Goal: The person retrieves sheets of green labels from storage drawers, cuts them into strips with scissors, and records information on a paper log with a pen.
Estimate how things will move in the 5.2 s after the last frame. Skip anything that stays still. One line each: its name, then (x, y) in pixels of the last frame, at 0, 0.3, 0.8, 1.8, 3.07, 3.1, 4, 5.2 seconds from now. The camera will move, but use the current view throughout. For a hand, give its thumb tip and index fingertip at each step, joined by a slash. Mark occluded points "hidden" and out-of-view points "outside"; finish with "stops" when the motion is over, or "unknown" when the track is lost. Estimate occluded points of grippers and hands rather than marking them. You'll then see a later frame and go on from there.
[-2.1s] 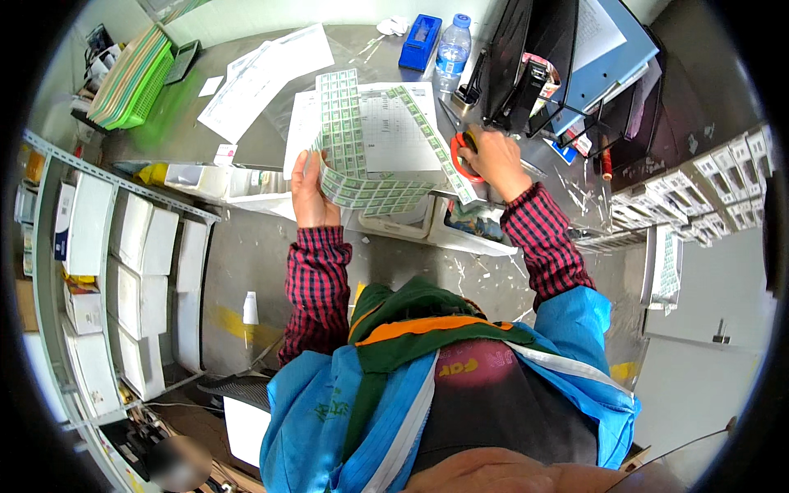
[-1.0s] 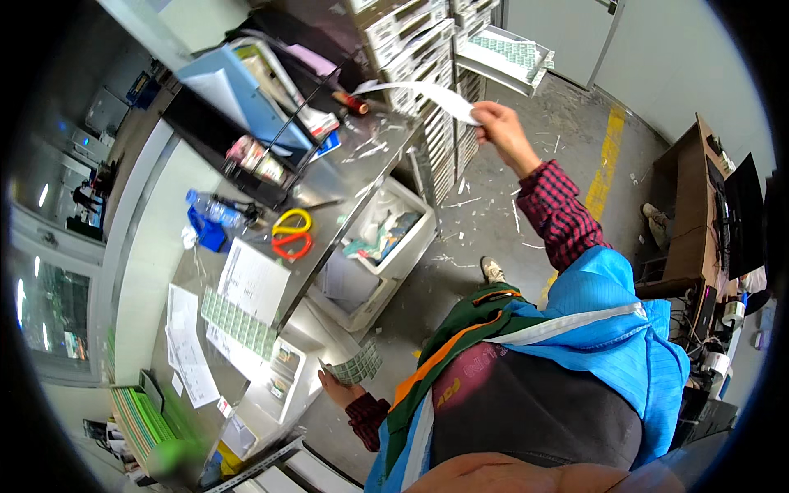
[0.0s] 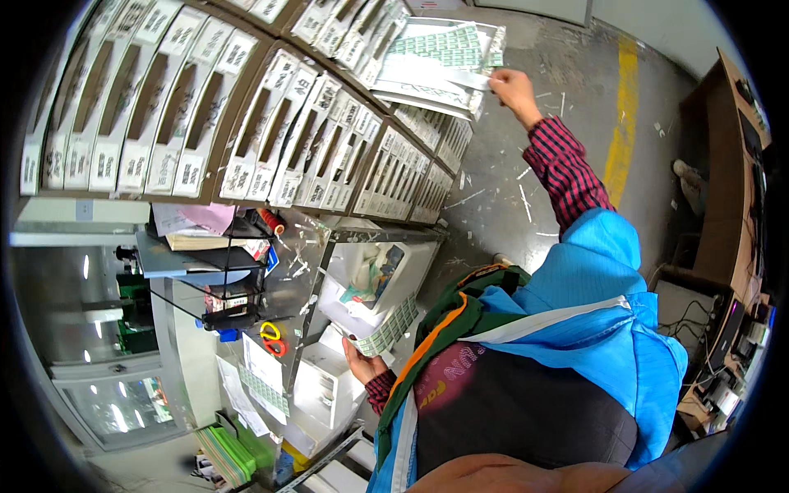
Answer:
long green label strip: (387, 329) (387, 322) (390, 326) (246, 456) (274, 386) (273, 385) (273, 385) (254, 453)
pen with blue cap: hidden hidden hidden (281, 298) (263, 363) (263, 363) (260, 358) (291, 395)
left hand: (350, 341)/(346, 332) (352, 326)/(348, 315) (350, 328)/(347, 319) (253, 484)/(252, 485) (297, 400)/(286, 397) (297, 400)/(286, 397) (297, 400)/(287, 398) (255, 454)/(252, 451)
right hand: (487, 81)/(487, 82) (433, 86)/(435, 68) (376, 275)/(377, 272) (295, 299)/(289, 291) (274, 378)/(272, 375) (273, 378)/(271, 375) (269, 373)/(268, 372) (294, 397)/(277, 397)

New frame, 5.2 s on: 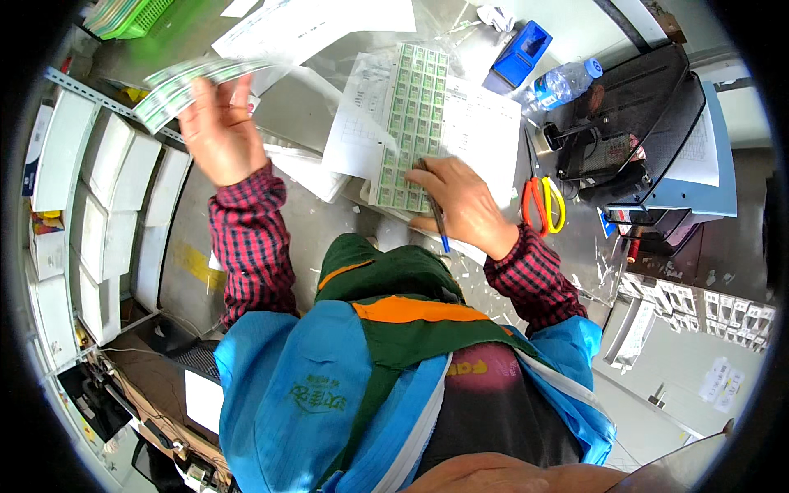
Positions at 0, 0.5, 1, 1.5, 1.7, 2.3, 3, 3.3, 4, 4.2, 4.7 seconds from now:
long green label strip: (197, 81) (359, 233) (412, 219) (445, 216) (447, 214) (448, 213) (449, 212) (448, 209) (435, 186) (423, 237) (315, 203)
wide green label strip: (413, 127) (486, 137) (479, 170) (483, 176) (480, 175) (485, 176) (487, 177) (486, 177) (516, 142) (500, 144) (330, 208)
pen with blue cap: (436, 216) (526, 231) (542, 301) (521, 182) (518, 181) (522, 182) (523, 181) (523, 183) (540, 284) (515, 276) (440, 291)
left hand: (198, 87)/(203, 73) (331, 177)/(333, 164) (452, 190)/(453, 183) (432, 213)/(448, 200) (432, 212)/(455, 194) (433, 213)/(450, 198) (435, 212)/(452, 197) (435, 211)/(453, 194) (412, 173)/(434, 163) (389, 173)/(426, 171) (254, 124)/(267, 109)
right hand: (423, 213)/(420, 172) (510, 189)/(513, 183) (545, 261)/(550, 250) (490, 177)/(491, 175) (483, 178)/(486, 179) (487, 176)/(490, 178) (491, 177)/(494, 178) (495, 175)/(497, 177) (544, 227)/(553, 215) (510, 224)/(521, 203) (399, 285)/(398, 267)

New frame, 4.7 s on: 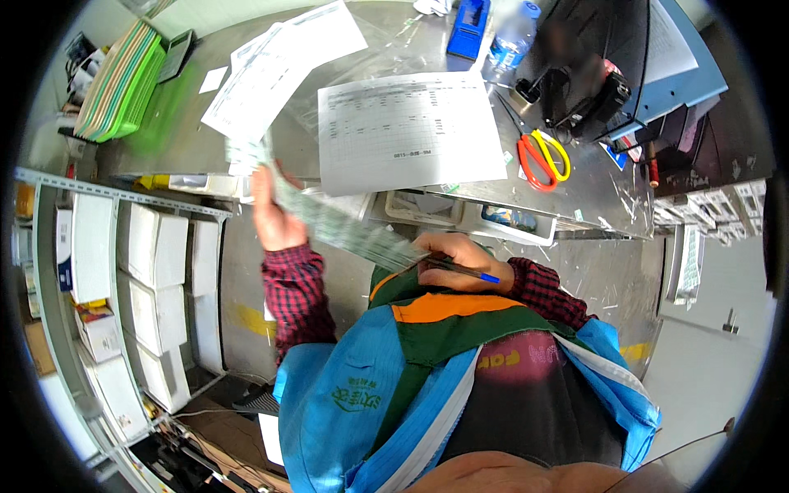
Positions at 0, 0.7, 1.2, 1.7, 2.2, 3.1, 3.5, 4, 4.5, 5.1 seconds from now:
long green label strip: (323, 222) (160, 144) (178, 141) (183, 134) hidden hidden hidden hidden hidden hidden
wide green label strip: (323, 216) (163, 138) (182, 133) (186, 126) (192, 140) stops
pen with blue cap: (464, 270) (514, 216) (513, 226) (508, 229) (551, 279) (685, 294) (679, 279) (689, 254) (689, 243) (685, 236)
white drawer of green label pieces: (685, 264) (685, 264) (685, 264) (685, 264) (685, 264) (683, 260) (689, 266) (689, 240) (691, 232) (699, 242)
left hand: (253, 173)/(260, 157) (134, 133)/(125, 142) (164, 135)/(156, 143) (165, 139)/(161, 143) (213, 184)/(202, 179) (442, 304)/(439, 303) (454, 309)/(448, 306) (489, 312)/(480, 305) (513, 300)/(506, 291) (731, 228)/(734, 205)
right hand: (423, 275)/(417, 259) (498, 181)/(504, 176) (498, 187)/(506, 182) (494, 194)/(500, 189) (547, 240)/(548, 221) (681, 296)/(683, 293) (679, 283)/(687, 282) (692, 248)/(691, 246) (691, 237)/(690, 231) (687, 232)/(687, 226)

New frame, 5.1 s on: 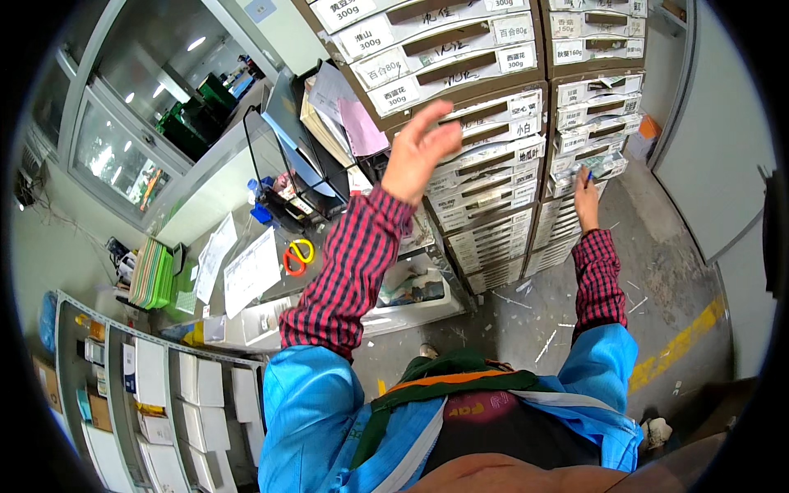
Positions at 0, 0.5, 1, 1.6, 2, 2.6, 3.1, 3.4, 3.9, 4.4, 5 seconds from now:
pen with blue cap: (587, 180) (621, 201) (656, 104) (499, 71) (484, 102) (486, 17) (487, 29) (482, 25) outside (476, 130) (517, 128)
white drawer labelled 300g: (454, 76) (467, 95) (490, 132) (513, 177) (513, 177) (513, 177) (513, 177) (513, 177) (513, 177) (513, 177) (490, 158)
curled white-backed green label sheets: hidden hidden (457, 93) (458, 101) (443, 99) (461, 40) (476, 54) (477, 57) (462, 46) (469, 126) (469, 126)
large green label sheet: hidden hidden hidden hidden hidden (462, 99) (504, 109) (512, 108) (574, 73) (141, 222) (350, 385)
left hand: (453, 138)/(448, 112) (478, 160)/(472, 116) (487, 247)/(502, 177) (451, 300)/(478, 257) (381, 148)/(390, 106) (418, 103)/(416, 63) (470, 150)/(473, 122) (461, 140)/(463, 125) (462, 106)/(457, 88) (34, 283)/(36, 266) (330, 426)/(332, 426)
right hand: (580, 175)/(583, 167) (609, 187)/(600, 181) (610, 81)/(607, 76) (514, 104)/(486, 76) (501, 111)/(490, 101) (486, 30)/(487, 28) (497, 36)/(489, 33) (493, 34)/(483, 31) (470, 8)/(468, 9) (500, 106)/(489, 104) (531, 157)/(516, 121)

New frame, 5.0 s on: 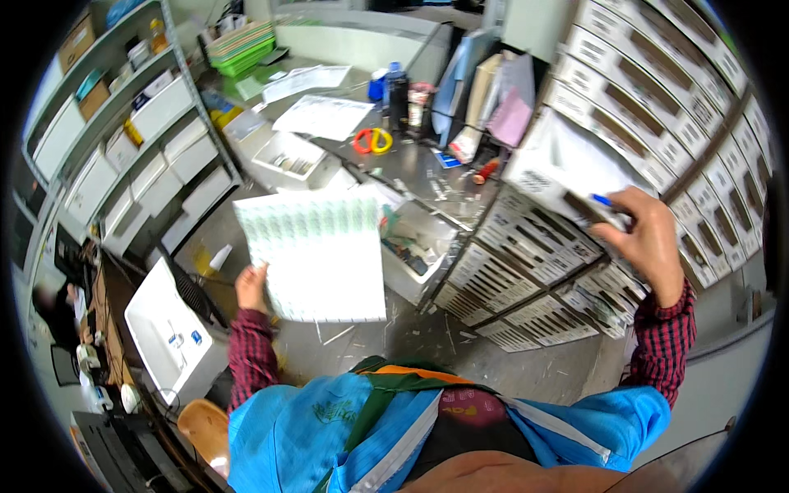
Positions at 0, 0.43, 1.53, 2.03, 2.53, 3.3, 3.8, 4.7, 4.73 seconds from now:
pen with blue cap: (610, 206) (598, 156) (392, 90) (336, 105) (338, 117) (338, 117) (343, 116) stops
white drawer labelled 300g: (579, 207) (585, 158) hidden hidden hidden hidden hidden hidden hidden
large green label sheet: (316, 253) (295, 338) (310, 83) (307, 109) (303, 105) stops
left hand: (266, 265)/(266, 266) (264, 330)/(266, 327) (289, 116)/(294, 115) (289, 128)/(295, 128) stops
right hand: (602, 228)/(613, 203) (594, 163)/(605, 155) (387, 80)/(389, 79) (319, 112)/(321, 113) (321, 124)/(323, 124) (322, 124)/(324, 124) stops

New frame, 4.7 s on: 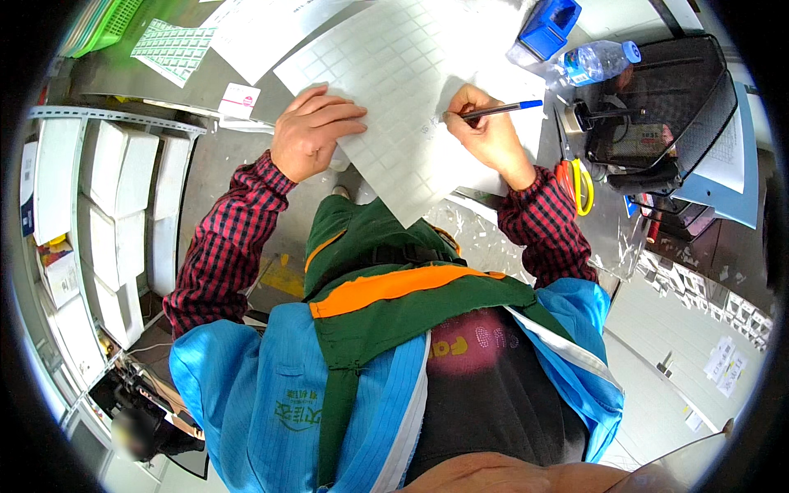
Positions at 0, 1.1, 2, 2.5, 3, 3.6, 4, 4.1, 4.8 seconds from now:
wide green label strip: (173, 51) (173, 51) (150, 50) (172, 43) (172, 43) (158, 41) (170, 37) stops
pen with blue cap: (493, 110) (260, 54) (172, 72) (428, 42) (534, 238) (517, 234) (510, 231) stops
large green label sheet: (392, 102) (51, 160) (121, 89) (154, 45) stops
left hand: (329, 131)/(357, 126) (87, 166)/(87, 161) (151, 107)/(149, 101) (188, 158)/(181, 151) (205, 71)/(199, 61) (210, 5)/(157, 29) (188, 29)/(156, 32) (183, 32)/(151, 37) (175, 35)/(166, 45)
right hand: (446, 118)/(454, 120) (215, 82)/(210, 56) (165, 63)/(162, 47) outside (540, 188)/(536, 182) (531, 190)/(533, 182) (524, 189)/(528, 185) stops

